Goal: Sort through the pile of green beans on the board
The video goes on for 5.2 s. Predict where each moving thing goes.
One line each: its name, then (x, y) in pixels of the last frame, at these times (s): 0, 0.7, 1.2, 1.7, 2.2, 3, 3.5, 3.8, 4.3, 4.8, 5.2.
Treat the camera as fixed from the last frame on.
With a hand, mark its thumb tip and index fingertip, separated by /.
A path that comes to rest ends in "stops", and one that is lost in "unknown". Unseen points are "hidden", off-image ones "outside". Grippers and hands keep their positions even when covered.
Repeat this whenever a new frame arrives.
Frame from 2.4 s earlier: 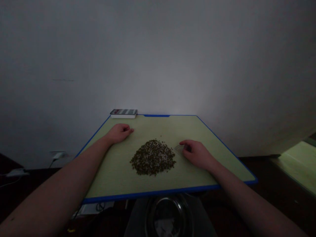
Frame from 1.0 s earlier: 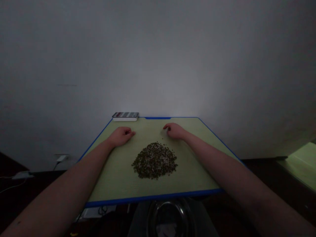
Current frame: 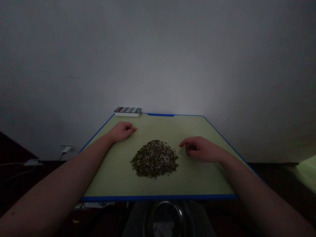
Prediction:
small clear plastic lid: (182, 151) (180, 155) (182, 161) (179, 156) (179, 160) (179, 155) (180, 160) (180, 162) stops
right hand: (191, 153)/(180, 149) (188, 156)/(177, 155) (189, 159)/(178, 160) (187, 157)/(177, 156) (187, 159)/(177, 160) (188, 155)/(177, 154) (188, 159)/(177, 159) (189, 161)/(178, 162) stops

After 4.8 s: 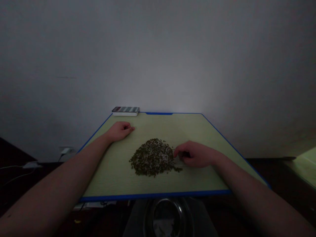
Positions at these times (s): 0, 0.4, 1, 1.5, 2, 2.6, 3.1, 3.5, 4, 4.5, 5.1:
small clear plastic lid: (178, 160) (178, 162) (177, 165) (179, 175) (178, 188) (169, 173) (161, 183) (163, 189) (171, 195) (169, 181) (180, 166)
right hand: (186, 159)/(175, 159) (185, 160)/(174, 161) (185, 164)/(173, 165) (187, 174)/(177, 173) (189, 191)/(177, 192) (175, 172)/(165, 170) (171, 182)/(159, 181) (173, 189)/(160, 188) (184, 202)/(173, 199) (182, 196)/(169, 185) (190, 165)/(184, 160)

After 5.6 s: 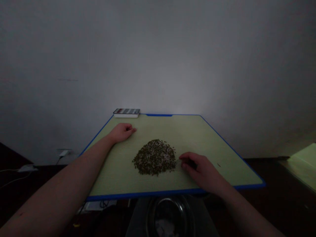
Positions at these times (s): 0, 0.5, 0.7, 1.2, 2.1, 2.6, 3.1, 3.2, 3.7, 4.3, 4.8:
small clear plastic lid: (180, 164) (178, 165) (174, 167) (173, 182) (183, 184) (167, 182) (170, 172) (174, 174) (183, 174) (195, 167) (192, 170)
right hand: (185, 163)/(179, 160) (183, 164)/(177, 160) (181, 166)/(174, 162) (182, 179)/(174, 173) (195, 191)/(185, 186) (176, 195)/(166, 188) (179, 184)/(170, 178) (182, 183)/(173, 177) (193, 186)/(182, 178) (205, 172)/(197, 170) (204, 172)/(196, 171)

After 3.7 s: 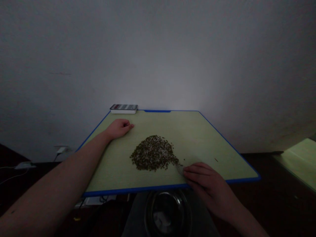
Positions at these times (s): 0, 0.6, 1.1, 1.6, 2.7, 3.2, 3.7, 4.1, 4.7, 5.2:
small clear plastic lid: (180, 169) (193, 162) (189, 166) (188, 168) (188, 169) (190, 172) (187, 170) (185, 169) (184, 166) (185, 170)
right hand: (190, 180)/(180, 173) (203, 167)/(194, 165) (201, 167)/(194, 166) (201, 173)/(191, 169) (201, 172)/(191, 169) (203, 176)/(194, 173) (199, 176)/(190, 171) (197, 176)/(187, 171) (195, 171)/(186, 168) (197, 175)/(189, 172)

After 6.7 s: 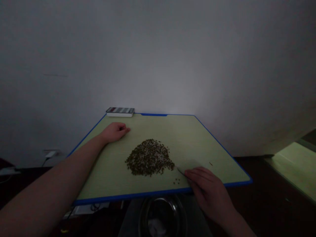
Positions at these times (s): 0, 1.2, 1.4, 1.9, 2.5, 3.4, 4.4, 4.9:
small clear plastic lid: (182, 172) (177, 163) (181, 159) (179, 160) (187, 151) (179, 175) (181, 162) (183, 150)
right hand: (193, 181)/(182, 174) (187, 172)/(178, 167) (188, 166)/(180, 160) (188, 168)/(179, 163) (196, 155)/(190, 152) (193, 184)/(181, 179) (189, 171)/(180, 167) (189, 155)/(183, 152)

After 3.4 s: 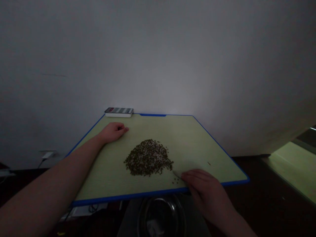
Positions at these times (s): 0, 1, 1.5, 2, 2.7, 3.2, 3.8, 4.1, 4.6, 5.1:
small clear plastic lid: (178, 175) (180, 162) (182, 150) (178, 166) (178, 165) (182, 175) (180, 168) (182, 160) (176, 164) (178, 155)
right hand: (191, 184)/(179, 179) (188, 171)/(179, 167) (188, 155)/(182, 152) (189, 169)/(179, 167) (188, 168)/(179, 166) (195, 178)/(184, 175) (191, 176)/(181, 171) (191, 164)/(183, 162) (187, 172)/(177, 168) (186, 159)/(179, 157)

